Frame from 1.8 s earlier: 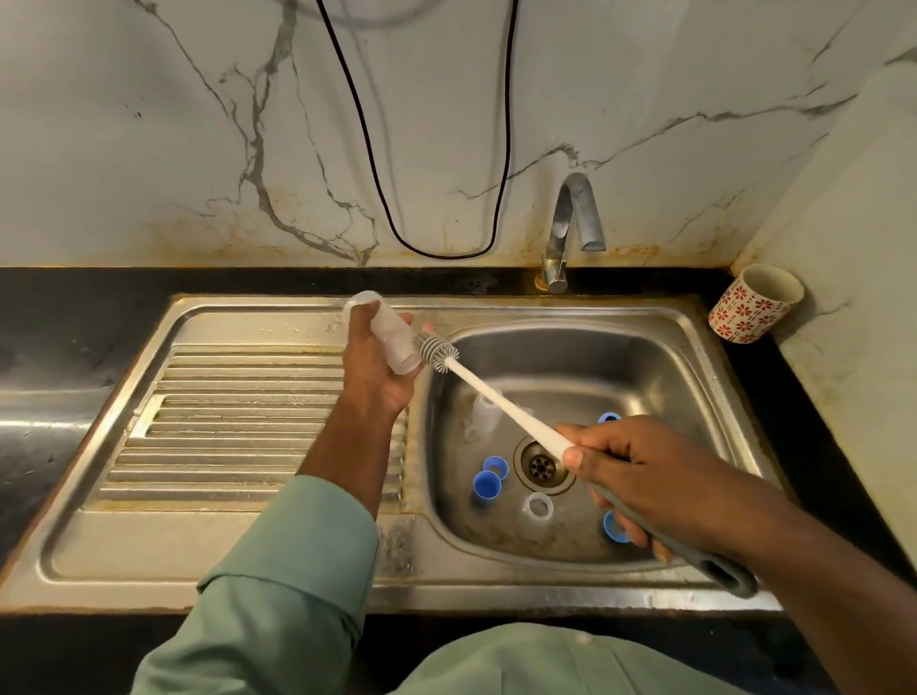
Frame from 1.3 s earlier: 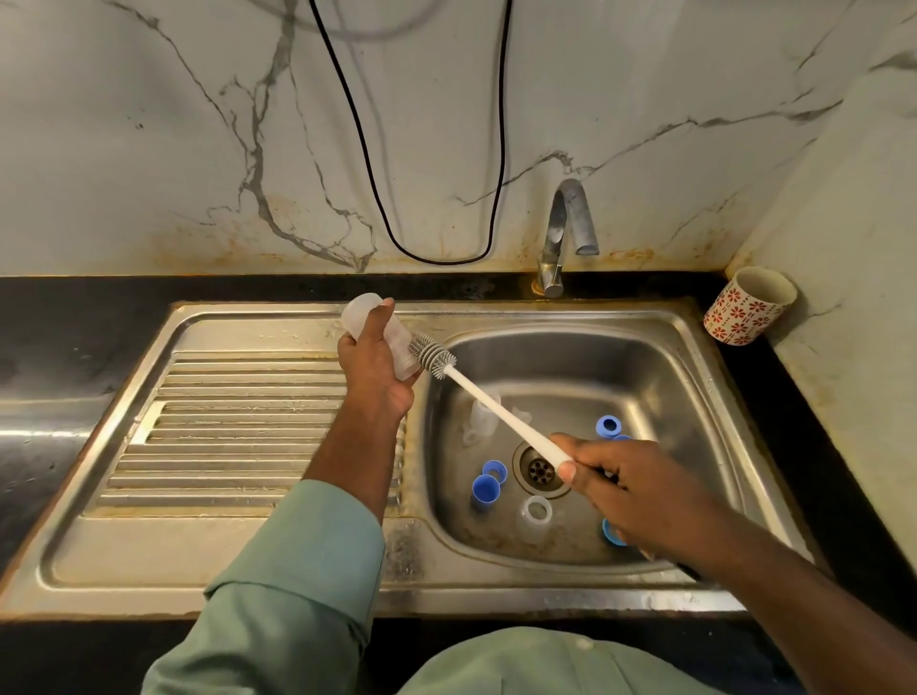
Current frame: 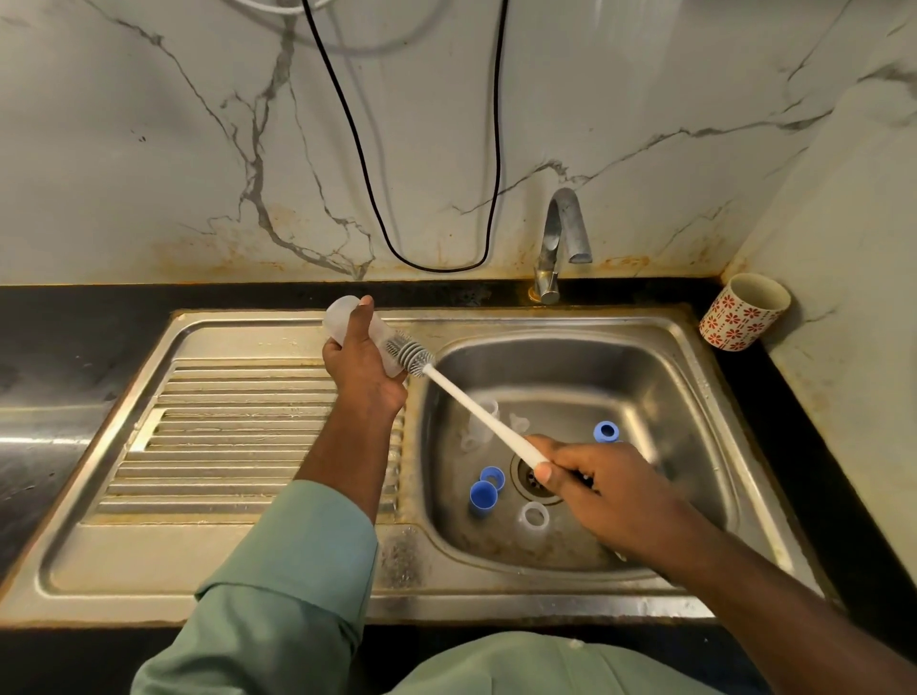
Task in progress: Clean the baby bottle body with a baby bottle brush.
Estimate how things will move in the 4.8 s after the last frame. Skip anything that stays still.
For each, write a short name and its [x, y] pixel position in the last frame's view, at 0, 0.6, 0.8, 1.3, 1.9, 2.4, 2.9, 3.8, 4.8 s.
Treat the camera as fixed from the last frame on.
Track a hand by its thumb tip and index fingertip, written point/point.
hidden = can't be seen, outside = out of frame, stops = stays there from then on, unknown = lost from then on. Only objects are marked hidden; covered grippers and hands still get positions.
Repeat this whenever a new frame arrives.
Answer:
white and grey bottle brush: [527, 453] [526, 459] [533, 457] [536, 449] [544, 448] [537, 453] [539, 463] [502, 405] [507, 421]
translucent baby bottle body: [365, 335] [368, 339] [368, 338] [373, 332] [375, 335] [370, 335] [370, 339] [424, 345] [392, 331]
left hand: [377, 300]/[357, 325] [379, 305]/[363, 327] [378, 302]/[364, 323] [392, 307]/[371, 316] [375, 302]/[363, 320] [389, 302]/[371, 325] [365, 293]/[364, 330] [391, 296]/[415, 319] [395, 298]/[372, 307]
right hand: [539, 460]/[526, 483] [542, 467]/[533, 485] [549, 466]/[546, 491] [545, 467]/[535, 500] [551, 463]/[529, 468] [551, 471]/[521, 442] [559, 483]/[538, 471] [509, 417]/[497, 436] [515, 435]/[500, 446]

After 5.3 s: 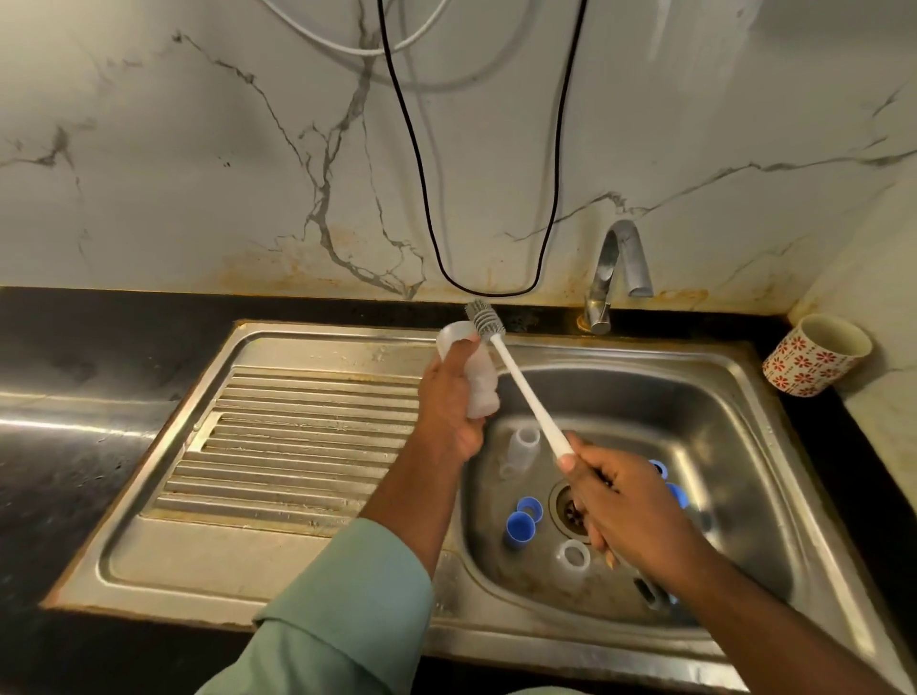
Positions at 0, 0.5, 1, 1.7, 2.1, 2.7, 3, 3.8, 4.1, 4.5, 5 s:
white and grey bottle brush: [557, 441] [572, 493] [574, 460] [549, 470] [560, 459] [624, 480] [592, 484] [605, 459] [594, 453] [604, 476] [594, 475]
translucent baby bottle body: [471, 368] [437, 361] [472, 372] [435, 370] [461, 374] [495, 393] [471, 390] [500, 375] [490, 358] [496, 371] [473, 374]
left hand: [475, 333]/[468, 344] [439, 337]/[430, 345] [475, 338]/[461, 352] [441, 338]/[430, 355] [458, 340]/[469, 358] [508, 359]/[486, 373] [473, 360]/[473, 370] [495, 339]/[483, 350] [490, 328]/[478, 335] [499, 344]/[485, 354] [481, 348]/[453, 360]
right hand: [564, 457]/[549, 444] [576, 503]/[569, 522] [586, 480]/[569, 485] [556, 477]/[556, 505] [568, 475]/[556, 493] [628, 488]/[619, 512] [597, 485]/[597, 519] [612, 469]/[589, 454] [598, 464]/[580, 445] [609, 492]/[589, 465] [594, 482]/[579, 445]

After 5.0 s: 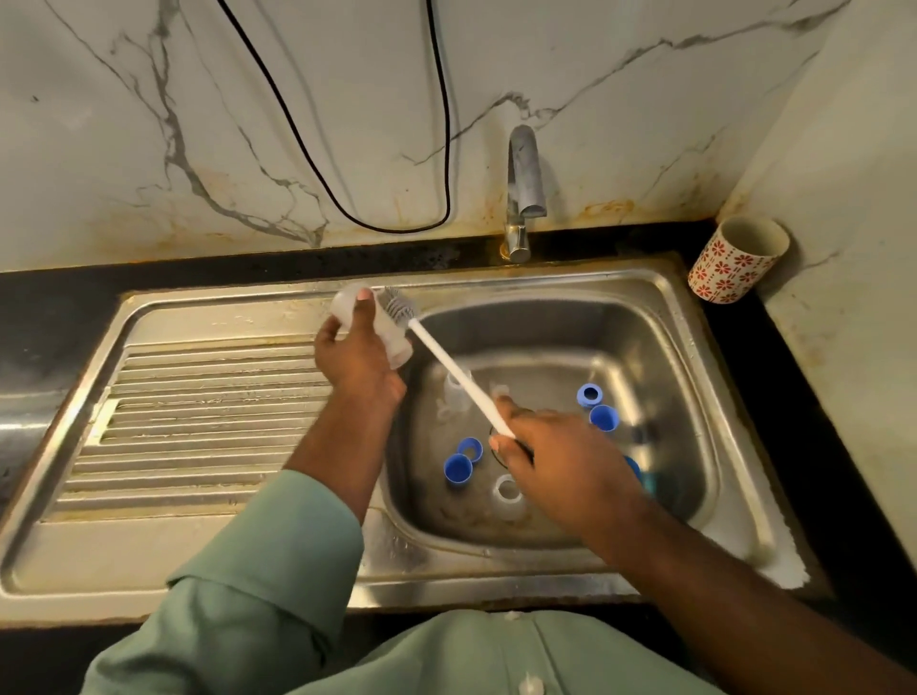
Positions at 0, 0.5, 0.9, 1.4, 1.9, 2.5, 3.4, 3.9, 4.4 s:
white and grey bottle brush: [496, 420] [486, 401] [481, 422] [471, 425] [479, 408] [489, 409] [501, 432] [497, 419] [490, 422]
translucent baby bottle body: [374, 325] [397, 331] [381, 336] [367, 335] [389, 324] [403, 328] [404, 324] [410, 330] [394, 324]
left hand: [374, 296]/[352, 313] [408, 305]/[360, 319] [390, 311]/[354, 324] [371, 300]/[343, 328] [394, 289]/[393, 303] [390, 292]/[416, 311] [401, 281]/[397, 303] [398, 285]/[406, 306] [386, 277]/[405, 301]
right hand: [494, 427]/[482, 389] [499, 422]/[491, 368] [489, 440]/[477, 383] [467, 438]/[464, 397] [474, 424]/[468, 422] [489, 424]/[483, 406] [495, 442]/[493, 457] [490, 431]/[486, 412] [483, 430]/[476, 391]

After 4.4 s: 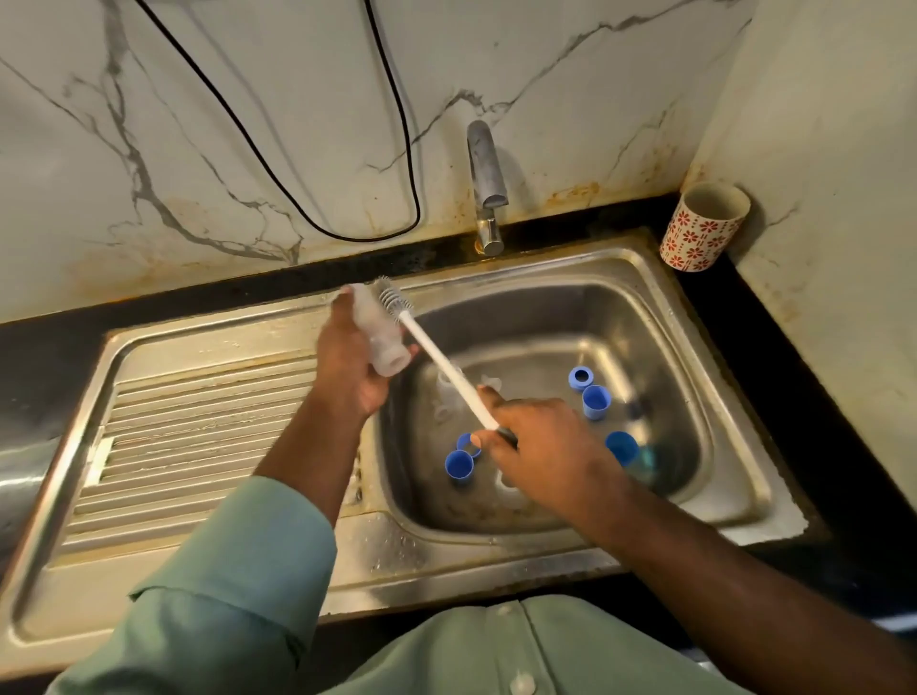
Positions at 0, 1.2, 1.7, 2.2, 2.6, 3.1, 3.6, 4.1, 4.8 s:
white and grey bottle brush: [479, 410] [514, 396] [510, 393] [515, 411] [506, 394] [504, 426] [501, 412] stops
translucent baby bottle body: [375, 328] [429, 339] [434, 328] [413, 317] [422, 326] [395, 327] [407, 334] [430, 354] [415, 344]
left hand: [362, 282]/[384, 304] [420, 300]/[419, 318] [422, 290]/[419, 309] [404, 279]/[417, 299] [412, 281]/[413, 304] [388, 278]/[396, 303] [386, 297]/[393, 318] [409, 312]/[426, 334] [403, 302]/[416, 321]
right hand: [472, 419]/[462, 382] [515, 411]/[506, 376] [508, 402]/[506, 369] [512, 426]/[505, 376] [503, 405]/[500, 361] [499, 441]/[488, 396] [502, 431]/[487, 395] [501, 430]/[494, 420] [506, 429]/[501, 415]

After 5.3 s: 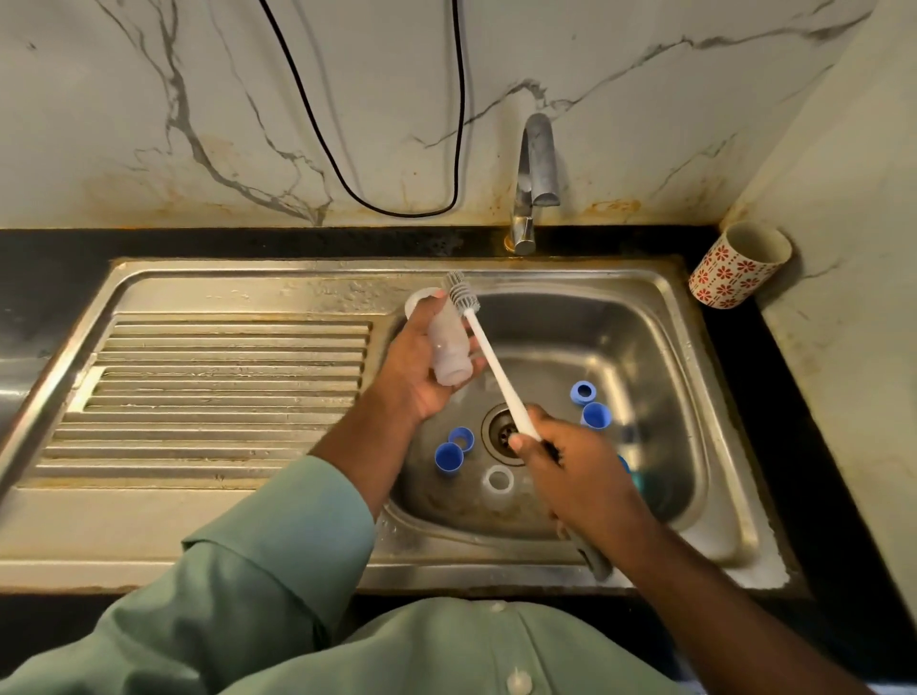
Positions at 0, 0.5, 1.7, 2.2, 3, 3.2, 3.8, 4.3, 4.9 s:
white and grey bottle brush: [520, 416] [521, 440] [526, 446] [530, 421] [524, 394] [517, 417] [508, 388] [510, 416] [532, 415]
translucent baby bottle body: [443, 335] [423, 309] [407, 314] [425, 309] [438, 316] [415, 304] [437, 315] [418, 311] [436, 305]
left hand: [448, 294]/[462, 312] [432, 263]/[446, 283] [423, 279]/[416, 286] [460, 319]/[420, 277] [464, 334]/[430, 287] [452, 322]/[414, 281] [464, 330]/[431, 293] [448, 330]/[413, 290] [453, 326]/[425, 275]
right hand: [519, 434]/[514, 439] [513, 451]/[517, 474] [522, 471]/[525, 470] [532, 427]/[516, 410] [523, 411]/[512, 396] [512, 425]/[498, 420] [510, 397]/[504, 407] [513, 423]/[500, 410] [537, 427]/[524, 412]

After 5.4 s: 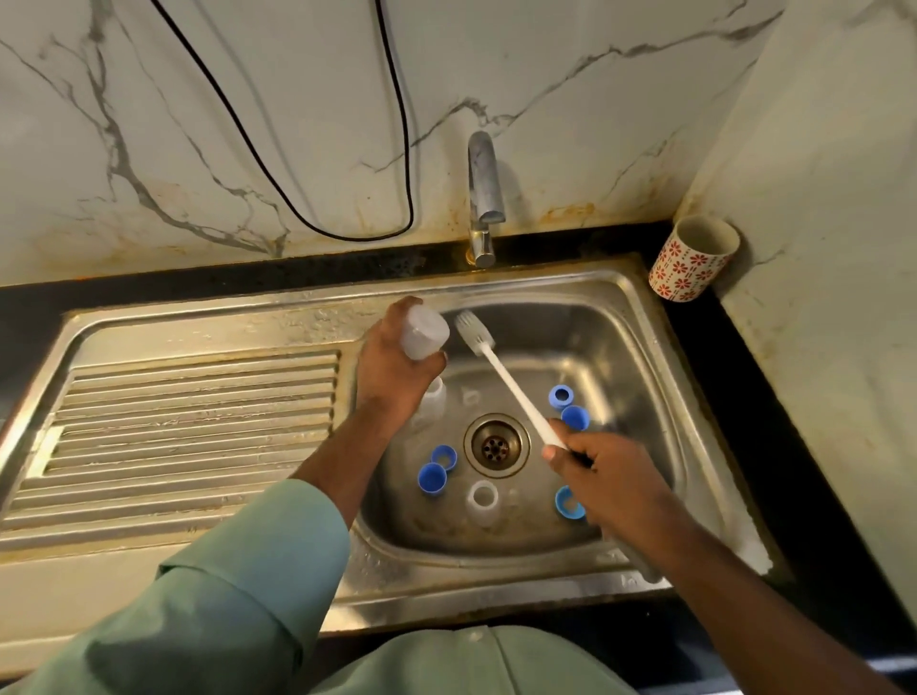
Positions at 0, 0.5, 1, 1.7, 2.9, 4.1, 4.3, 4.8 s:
white and grey bottle brush: [550, 436] [597, 412] [604, 410] [579, 408] [503, 435] [514, 413] [495, 430] [476, 439]
translucent baby bottle body: [423, 332] [516, 373] [542, 380] [535, 384] stops
translucent baby bottle body: [430, 400] [430, 400] [430, 400] hidden [383, 361] [357, 364] stops
left hand: [445, 354]/[412, 301] [519, 382]/[505, 348] [545, 386]/[547, 354] [470, 388]/[462, 356] [382, 334]/[370, 331] [354, 345]/[330, 342] [351, 340]/[324, 340] [358, 340]/[334, 343]
right hand: [548, 447]/[539, 453] [594, 415]/[588, 413] [599, 416]/[597, 421] [575, 416]/[572, 394] [509, 454]/[491, 393] [528, 430]/[526, 416] [518, 451]/[517, 435] [504, 464]/[502, 447]

